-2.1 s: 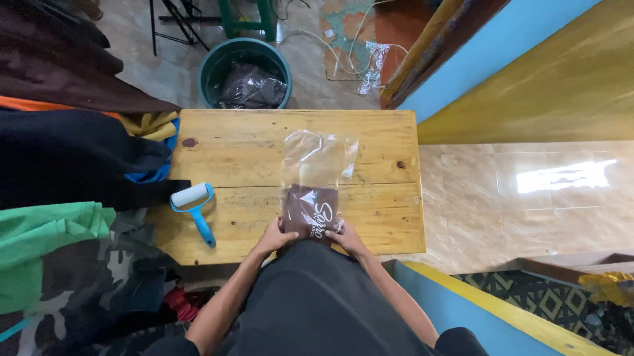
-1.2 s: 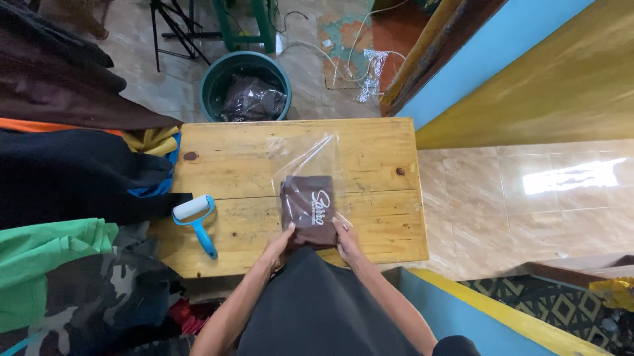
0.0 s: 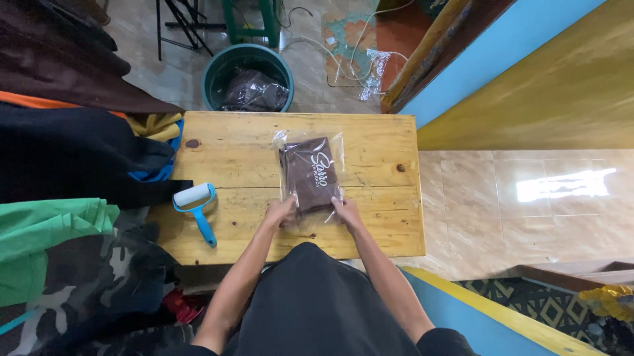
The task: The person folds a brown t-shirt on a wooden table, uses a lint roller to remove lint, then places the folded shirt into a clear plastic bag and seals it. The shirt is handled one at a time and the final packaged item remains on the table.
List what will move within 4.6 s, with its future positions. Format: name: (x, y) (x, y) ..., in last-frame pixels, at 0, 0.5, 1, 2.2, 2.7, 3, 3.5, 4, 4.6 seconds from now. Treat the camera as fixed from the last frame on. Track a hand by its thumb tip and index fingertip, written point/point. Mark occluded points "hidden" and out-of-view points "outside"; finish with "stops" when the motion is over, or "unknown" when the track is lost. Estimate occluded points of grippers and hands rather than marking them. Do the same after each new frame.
folded brown t-shirt with white logo: (310, 176) (321, 134) (318, 165) (316, 181) (316, 181) (316, 181) (318, 179) (324, 187) (315, 188)
clear plastic bag: (311, 178) (320, 134) (317, 169) (316, 185) (316, 185) (316, 185) (317, 184) (323, 191) (312, 191)
left hand: (302, 197)/(294, 206) (311, 166)/(303, 158) (279, 191)/(264, 189) (271, 220)/(263, 223) (273, 209)/(272, 211) (280, 210)/(278, 212) (284, 216)/(281, 222) (272, 189)/(276, 193) (247, 199)/(255, 199)
right hand: (330, 197)/(334, 202) (325, 182)/(326, 191) (340, 197)/(339, 201) (370, 213)/(372, 214) (349, 204)/(349, 206) (349, 203)/(349, 204) (349, 211)/(352, 218) (370, 184)/(365, 188) (384, 195)/(379, 194)

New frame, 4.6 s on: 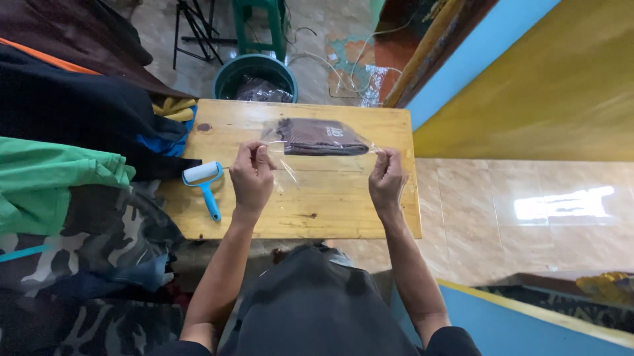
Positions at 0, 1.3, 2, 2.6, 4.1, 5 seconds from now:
folded brown t-shirt with white logo: (321, 137) (327, 153) (319, 154) (324, 150) (316, 158) (300, 203)
clear plastic bag: (318, 141) (326, 153) (318, 154) (320, 150) (315, 158) (301, 204)
left hand: (260, 146)/(267, 148) (284, 135)/(285, 137) (284, 131)/(275, 130) (326, 153)/(314, 132) (310, 155)/(307, 137) (277, 208)/(272, 215)
right hand: (383, 152)/(378, 154) (366, 142)/(365, 147) (347, 137)/(346, 141) (341, 138)/(350, 123) (318, 161)/(319, 143) (331, 185)/(329, 169)

